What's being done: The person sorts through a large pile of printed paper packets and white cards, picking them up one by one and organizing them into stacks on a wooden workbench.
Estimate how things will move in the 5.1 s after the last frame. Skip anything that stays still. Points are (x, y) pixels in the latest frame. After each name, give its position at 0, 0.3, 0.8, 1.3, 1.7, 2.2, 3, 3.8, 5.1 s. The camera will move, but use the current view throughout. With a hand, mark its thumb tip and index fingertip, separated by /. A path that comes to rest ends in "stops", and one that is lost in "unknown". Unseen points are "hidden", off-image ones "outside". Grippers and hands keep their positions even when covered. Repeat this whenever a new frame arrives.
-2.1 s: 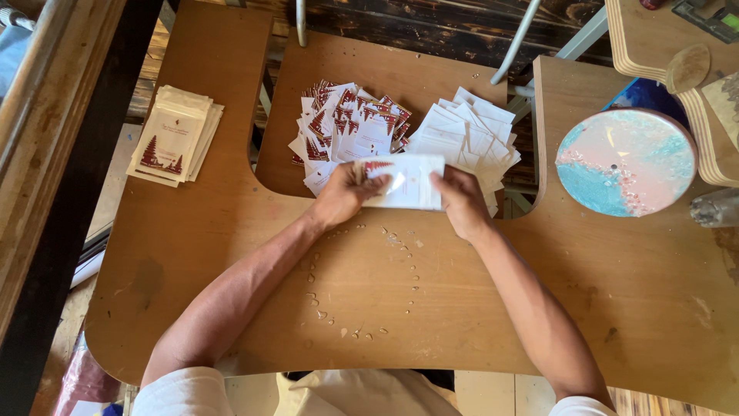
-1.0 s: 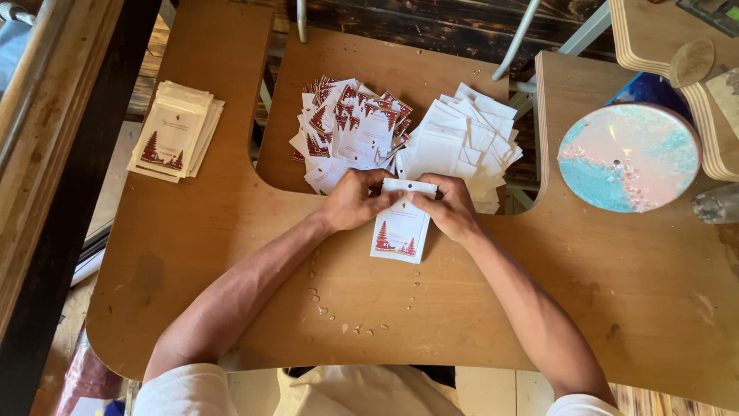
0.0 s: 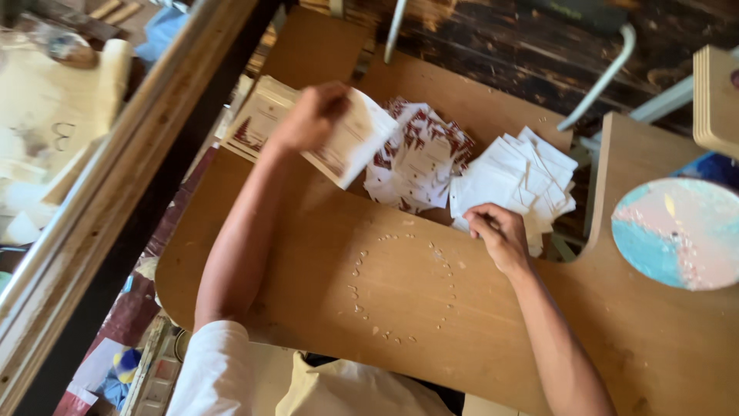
plastic packet with printed card: (350, 139) (266, 109) (273, 112) (277, 114) (267, 116) stops
white plastic sleeve: hidden hidden hidden hidden hidden (493, 188) (517, 176) (454, 206) (439, 212)
left hand: (351, 111)/(355, 112) (252, 75)/(266, 57) (259, 91)/(257, 76) (273, 84)/(257, 70) (361, 116)/(354, 90) (440, 214)/(439, 200) (440, 208)/(437, 200) (431, 182)/(435, 184) (459, 244)/(463, 194)
right hand: (469, 218)/(464, 220) (469, 217)/(464, 219) (468, 215)/(463, 217) (469, 214)/(463, 216) (469, 213)/(464, 215) (480, 206)/(483, 193) (511, 200)/(541, 169) (459, 220)/(464, 224) (459, 217)/(462, 226)

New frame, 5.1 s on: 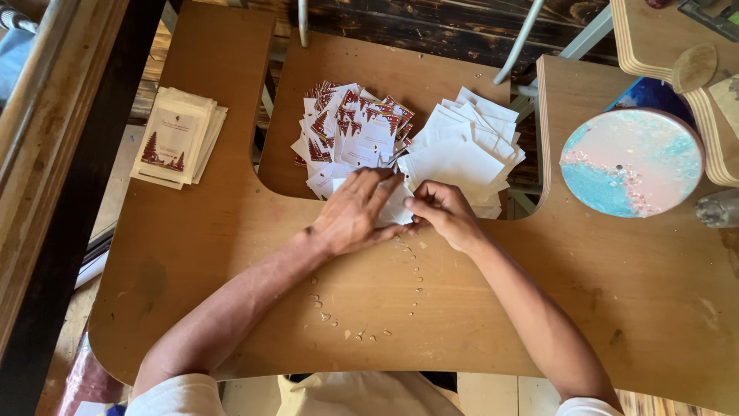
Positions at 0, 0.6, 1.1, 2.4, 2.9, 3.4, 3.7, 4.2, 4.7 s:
white plastic sleeve: (383, 201) (383, 205) (381, 206) (374, 187) (374, 190) (373, 188) (373, 189) (376, 197) (376, 199)
white card with red temple print: hidden (372, 141) (366, 141) (438, 191) (433, 194) (427, 198) stops
left hand: (409, 230)/(403, 178) (402, 234)/(395, 182) (401, 231)/(393, 186) (403, 220)/(397, 164) (401, 217)/(397, 168) (400, 217)/(397, 169) (402, 217)/(399, 173) (403, 221)/(398, 196) (404, 224)/(396, 202)
right hand: (406, 200)/(412, 209) (423, 162)/(422, 154) (349, 123)/(389, 110) (424, 204)/(443, 169) (423, 205)/(437, 176) (420, 210)/(430, 183) (419, 217)/(427, 179) (421, 219)/(427, 181) (426, 218)/(434, 179)

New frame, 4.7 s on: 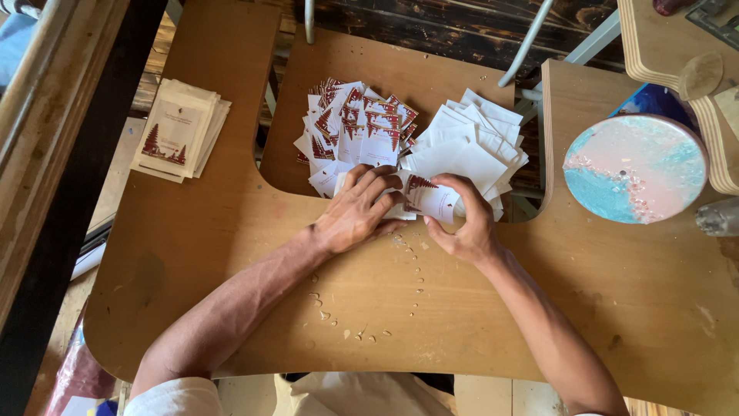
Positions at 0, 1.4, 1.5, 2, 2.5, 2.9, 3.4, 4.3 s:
white plastic sleeve: (379, 196) (377, 197) (377, 197) (382, 200) (387, 212) (397, 191) (403, 196) (413, 214)
white card with red temple print: (432, 199) (428, 201) (426, 201) (427, 201) (422, 216) (426, 201) (426, 201) (421, 214)
left hand: (406, 223)/(399, 200) (406, 224)/(401, 174) (406, 225)/(401, 176) (409, 227)/(403, 179) (413, 239)/(410, 195) (402, 213)/(383, 159) (391, 190)/(388, 199) (398, 209)/(390, 218)
right hand: (428, 217)/(438, 178) (420, 220)/(431, 186) (420, 219)/(429, 187) (442, 204)/(447, 172) (431, 206)/(436, 215) (434, 199)/(431, 208) (435, 196)/(438, 204) (423, 215)/(436, 220)

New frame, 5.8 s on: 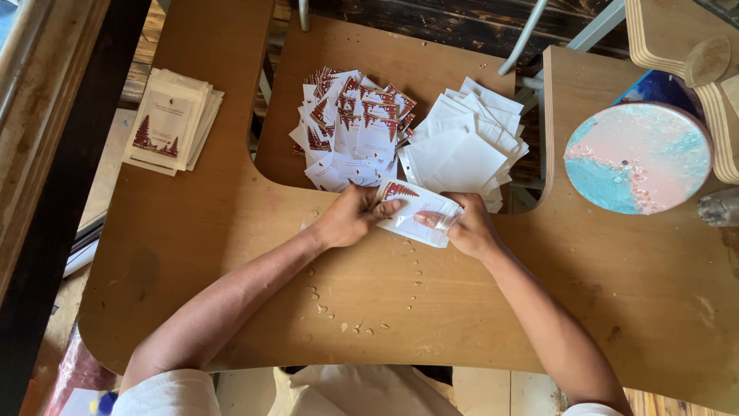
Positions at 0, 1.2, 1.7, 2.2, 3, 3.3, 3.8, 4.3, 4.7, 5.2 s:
white plastic sleeve: (417, 214) (399, 240) (397, 232) (251, 142) (186, 116) (191, 114) (171, 124) stops
white card with red temple print: (417, 214) (398, 242) (396, 234) (252, 145) hidden hidden (170, 127) stops
white card with red temple print: (376, 129) (376, 129) (376, 129) (376, 129) (376, 129) (376, 129) (376, 129) (376, 129) (375, 137) (396, 155)
left hand: (401, 205)/(374, 224) (408, 217)/(402, 218) (397, 204)/(386, 202) (250, 107)/(242, 114) (146, 99)/(149, 73) (180, 84)/(155, 71) (238, 84)/(202, 45) (369, 197)/(366, 172) (369, 187)/(360, 161) (379, 208)/(385, 172)
right hand: (417, 218)/(430, 222) (411, 222)/(421, 229) (420, 215)/(427, 221) (425, 208)/(423, 211) (420, 212)/(417, 214) (419, 211)/(417, 214) (418, 212)/(416, 214) (416, 213)/(412, 213) (412, 216)/(408, 215) (428, 188)/(422, 181)

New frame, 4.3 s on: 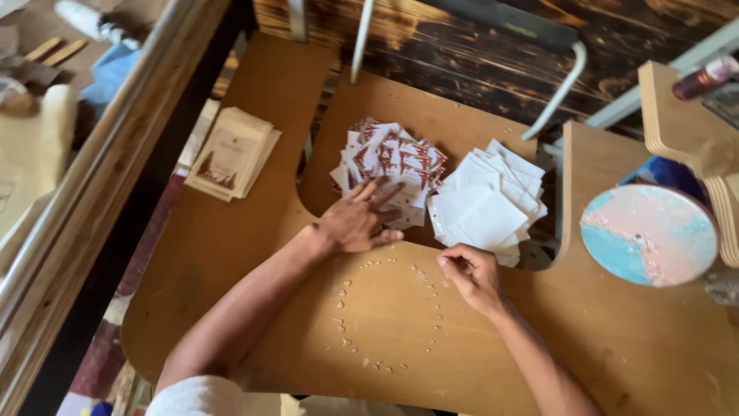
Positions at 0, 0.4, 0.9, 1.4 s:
white card with red temple print: (406, 181) (406, 184) (424, 203) (452, 204)
left hand: (402, 242)/(399, 218) (404, 234)/(394, 207) (411, 254)/(418, 221) (416, 263)/(425, 235)
right hand: (442, 261)/(438, 260) (439, 263)/(434, 262) (455, 240)/(450, 231) (465, 228)/(457, 226)

